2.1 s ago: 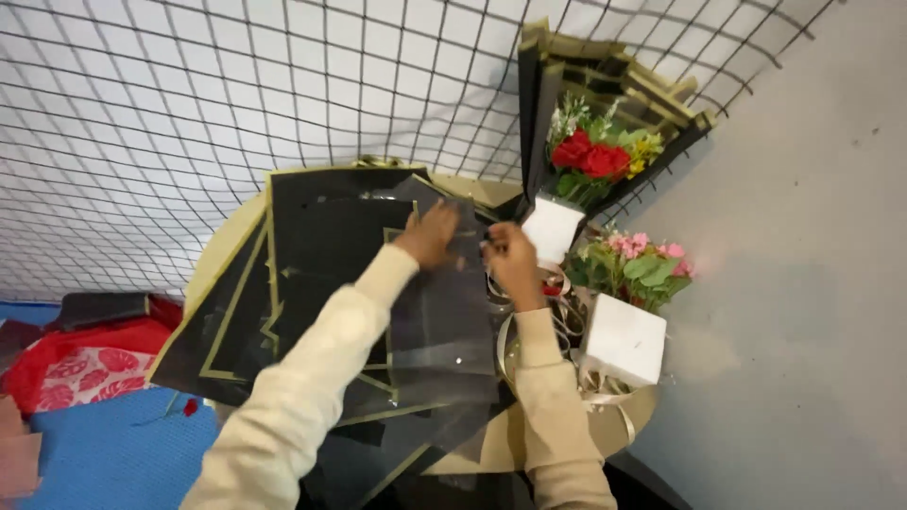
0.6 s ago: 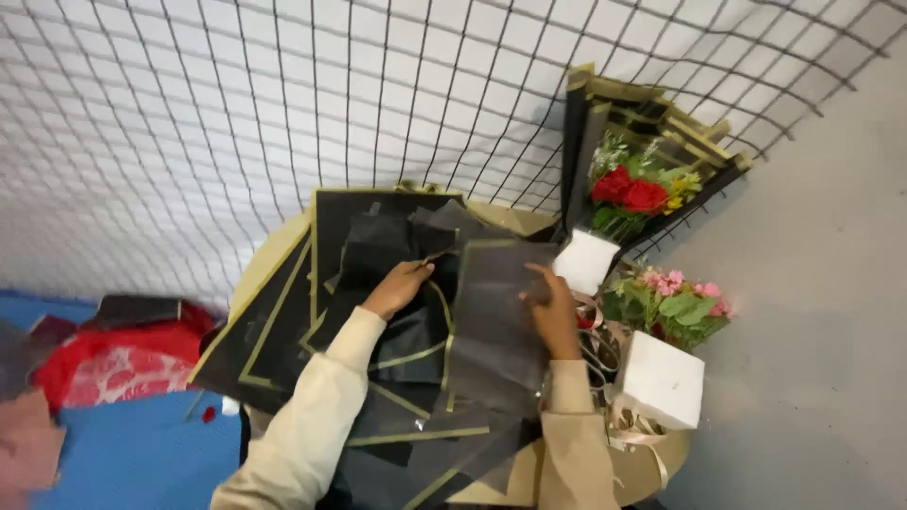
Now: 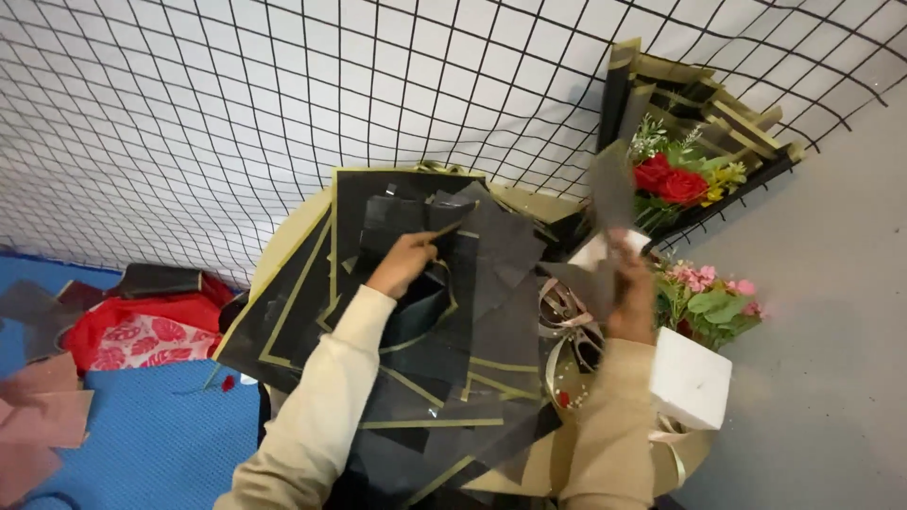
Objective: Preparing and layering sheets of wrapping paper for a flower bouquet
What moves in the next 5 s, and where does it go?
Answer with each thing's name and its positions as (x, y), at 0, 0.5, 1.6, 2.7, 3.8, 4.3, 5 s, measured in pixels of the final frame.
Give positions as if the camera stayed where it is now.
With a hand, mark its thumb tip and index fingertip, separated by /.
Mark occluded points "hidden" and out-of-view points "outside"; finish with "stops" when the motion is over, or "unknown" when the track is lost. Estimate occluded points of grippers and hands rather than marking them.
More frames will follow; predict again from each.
translucent grey wrapping sheet with gold edge: (609, 234) (469, 298) (482, 237) stops
black wrapping sheet with gold edge: (415, 283) (402, 282) (515, 250) (485, 321) (476, 338) (461, 380) (463, 366)
left hand: (438, 254)/(445, 236) (414, 224)/(420, 210) (449, 187)/(451, 175) (469, 253)/(460, 199) (474, 291)/(476, 235) (486, 270)/(497, 275) (465, 247)/(477, 258)
right hand: (612, 258)/(617, 236) (473, 273)/(484, 246) (534, 255)/(532, 239) (559, 269)/(562, 256) (631, 264)/(624, 271) (507, 270)/(505, 254) (533, 273)/(530, 271)

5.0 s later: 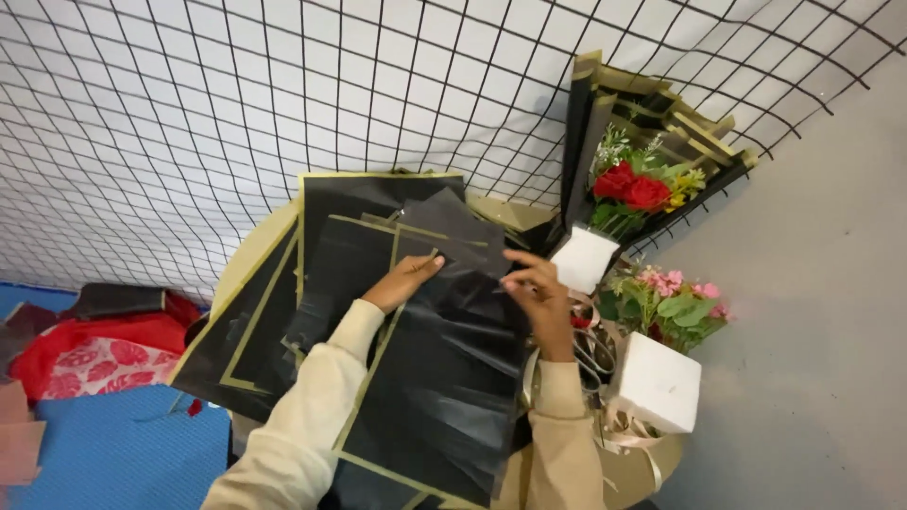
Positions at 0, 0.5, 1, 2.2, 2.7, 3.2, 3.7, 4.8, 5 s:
black wrapping sheet with gold edge: (437, 380) (439, 383) (448, 363) (465, 299) (484, 297) (501, 373) (478, 315) stops
left hand: (437, 259)/(450, 269) (439, 260)/(448, 266) (435, 250)/(446, 261) (389, 211)/(404, 215) (377, 256)/(416, 276) (470, 299)/(449, 277) (441, 273)/(433, 224) (484, 280)/(480, 268) (483, 281)/(479, 273)
right hand: (505, 283)/(501, 281) (498, 282)/(501, 277) (539, 281)/(542, 282) (590, 272)/(593, 275) (540, 283)/(545, 293) (560, 297)/(578, 311) (524, 279)/(530, 274) (492, 276)/(483, 269) (488, 285)/(482, 273)

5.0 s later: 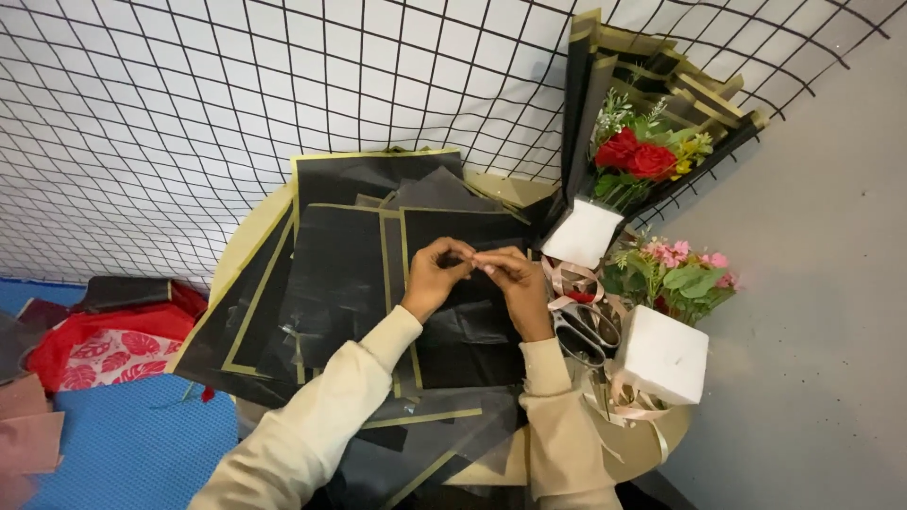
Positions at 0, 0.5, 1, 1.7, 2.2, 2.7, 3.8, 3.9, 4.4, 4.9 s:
left hand: (478, 263)/(474, 254) (478, 266)/(476, 259) (476, 266)/(470, 245) (477, 278)/(479, 263) (503, 329)/(523, 282) (499, 310)/(511, 288) (390, 248)/(385, 236) (395, 242)/(390, 223) (443, 247)/(442, 219) (457, 248)/(437, 230)
right hand: (482, 266)/(476, 254) (479, 268)/(480, 258) (477, 271)/(479, 257) (478, 277)/(483, 269) (527, 309)/(532, 303) (698, 403)/(692, 391) (481, 273)/(466, 254) (489, 267)/(479, 245) (453, 306)/(444, 267) (460, 293)/(457, 301)

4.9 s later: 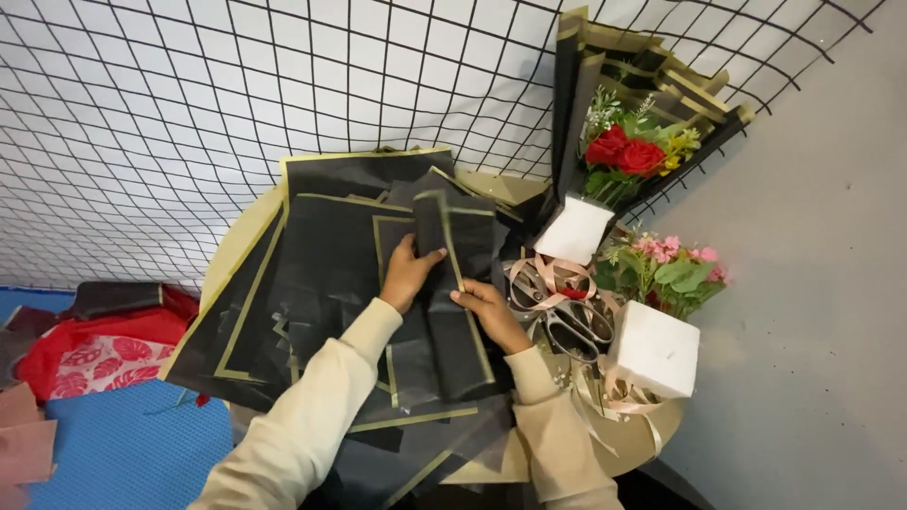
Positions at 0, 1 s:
left hand: (450, 249)/(429, 232) (399, 222)/(398, 230)
right hand: (454, 294)/(451, 302) (453, 368)/(436, 348)

